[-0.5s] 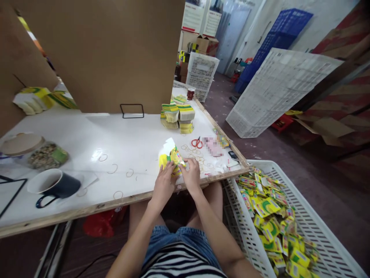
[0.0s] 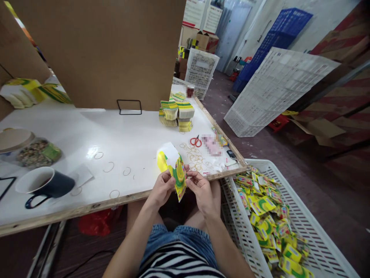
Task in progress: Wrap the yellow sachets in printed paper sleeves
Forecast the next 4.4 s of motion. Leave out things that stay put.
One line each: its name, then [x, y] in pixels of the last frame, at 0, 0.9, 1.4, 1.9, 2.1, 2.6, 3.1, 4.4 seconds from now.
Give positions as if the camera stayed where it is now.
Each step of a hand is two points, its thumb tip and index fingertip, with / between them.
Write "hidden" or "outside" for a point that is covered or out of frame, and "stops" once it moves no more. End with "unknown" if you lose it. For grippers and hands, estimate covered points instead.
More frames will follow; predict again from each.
yellow printed paper sleeve: [179, 178] [180, 192] [189, 183] [195, 199] [198, 202] [197, 192] [199, 194] hidden
left hand: [176, 179]/[184, 171] [185, 186]/[190, 176] [188, 178]/[183, 170] [192, 196]/[192, 181] [195, 197]/[192, 181] [195, 190]/[196, 175] [199, 188]/[198, 173] [181, 179]/[185, 169]
right hand: [185, 180]/[186, 175] [190, 182]/[185, 178] [194, 177]/[193, 181] [202, 184]/[196, 186] [202, 184]/[197, 188] [205, 184]/[200, 178] [199, 185]/[199, 177] [184, 164]/[184, 162]

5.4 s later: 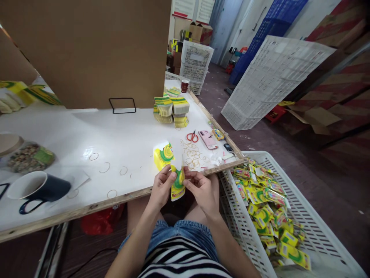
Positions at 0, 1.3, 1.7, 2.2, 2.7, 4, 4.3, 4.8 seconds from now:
yellow printed paper sleeve: [177, 182] [179, 191] [182, 184] [190, 178] [189, 176] [189, 180] [192, 177] [198, 190]
left hand: [178, 174]/[181, 165] [179, 179]/[186, 185] [185, 174]/[186, 171] [191, 179]/[188, 170] [189, 178]/[187, 168] [189, 179]/[185, 172] [189, 180]/[181, 160] [195, 192]/[190, 171]
right hand: [183, 179]/[184, 176] [188, 182]/[183, 180] [189, 178]/[189, 170] [194, 174]/[197, 177] [195, 171]/[197, 163] [194, 174]/[194, 172] [199, 177]/[198, 162] [202, 176]/[199, 170]

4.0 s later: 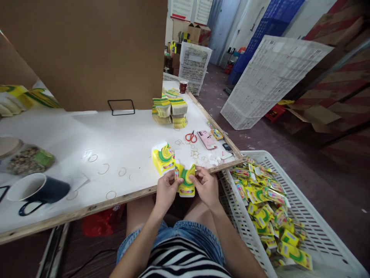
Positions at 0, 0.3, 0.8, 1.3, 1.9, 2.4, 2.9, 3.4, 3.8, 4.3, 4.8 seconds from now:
yellow printed paper sleeve: [186, 180] [188, 177] [193, 190] [193, 185] [199, 188] hidden hidden hidden hidden hidden hidden
yellow printed paper sleeve: [164, 156] [164, 156] [164, 156] [164, 156] [164, 156] [166, 155] [169, 160] [177, 177] [180, 184] [173, 190] [174, 189]
left hand: [186, 179]/[183, 172] [186, 180]/[179, 161] [193, 192]/[188, 171] [192, 187]/[191, 169] [197, 186]/[198, 170] [169, 169]/[172, 164] [164, 167]/[162, 158] [176, 180]/[183, 167] [178, 179]/[187, 172] [175, 184]/[184, 180] [180, 185]/[186, 177]
right hand: [191, 175]/[192, 172] [196, 177]/[195, 162] [199, 176]/[196, 171] [196, 180]/[194, 170] [207, 174]/[204, 172] [194, 163]/[193, 159] [177, 163]/[179, 160] [180, 178]/[180, 172] [186, 176]/[185, 164] [183, 182]/[180, 175] [185, 184]/[182, 179]

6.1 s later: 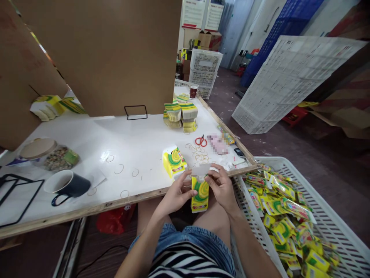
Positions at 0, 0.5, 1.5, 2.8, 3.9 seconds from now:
yellow printed paper sleeve: [174, 159] [174, 159] [174, 159] [181, 176] [187, 177]
left hand: [199, 192]/[196, 171] [195, 189]/[196, 171] [200, 188]/[199, 173] [179, 177]/[187, 169] [186, 175]/[180, 168]
right hand: [206, 177]/[202, 173] [199, 182]/[198, 172] [203, 179]/[200, 174] [187, 176]/[188, 171] [190, 178]/[194, 178]

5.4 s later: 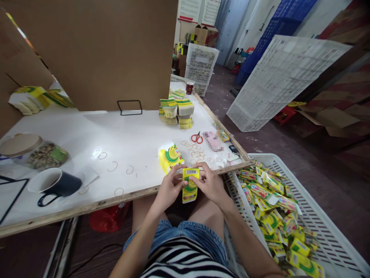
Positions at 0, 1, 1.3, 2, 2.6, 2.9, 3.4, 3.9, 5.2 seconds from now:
yellow printed paper sleeve: [171, 157] [171, 156] [174, 157] [181, 177] [178, 189] [179, 182] [187, 179] [190, 186] [256, 168]
left hand: [191, 182]/[188, 168] [176, 170]/[178, 165] [171, 168]/[170, 160] [179, 178]/[184, 167] [181, 181]/[187, 175] [179, 172]/[181, 169] [186, 180]/[180, 160] [190, 191]/[184, 165] [181, 174]/[179, 159]
right hand: [193, 178]/[193, 170] [185, 162]/[186, 158] [183, 160]/[183, 158] [182, 178]/[184, 171] [186, 178]/[183, 175] [188, 174]/[188, 162] [194, 173]/[195, 161] [197, 172]/[195, 165] [242, 163]/[247, 162]

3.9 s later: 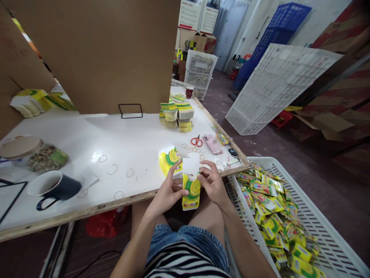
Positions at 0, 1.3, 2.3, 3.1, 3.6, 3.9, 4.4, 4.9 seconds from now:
yellow printed paper sleeve: [191, 189] [255, 171] hidden hidden hidden hidden hidden hidden
yellow printed paper sleeve: [170, 158] [172, 158] [177, 174] [182, 178] [186, 188] stops
left hand: [191, 194]/[184, 167] [181, 177]/[179, 162] [175, 178]/[184, 168] [183, 179]/[172, 163] [186, 189]/[181, 167] [187, 185]/[184, 172] stops
right hand: [198, 175]/[196, 167] [242, 165]/[246, 164] [183, 177]/[184, 173] [187, 178]/[190, 164] [192, 176]/[190, 174] [197, 172]/[190, 172] [190, 180]/[190, 170] [192, 175]/[190, 171]

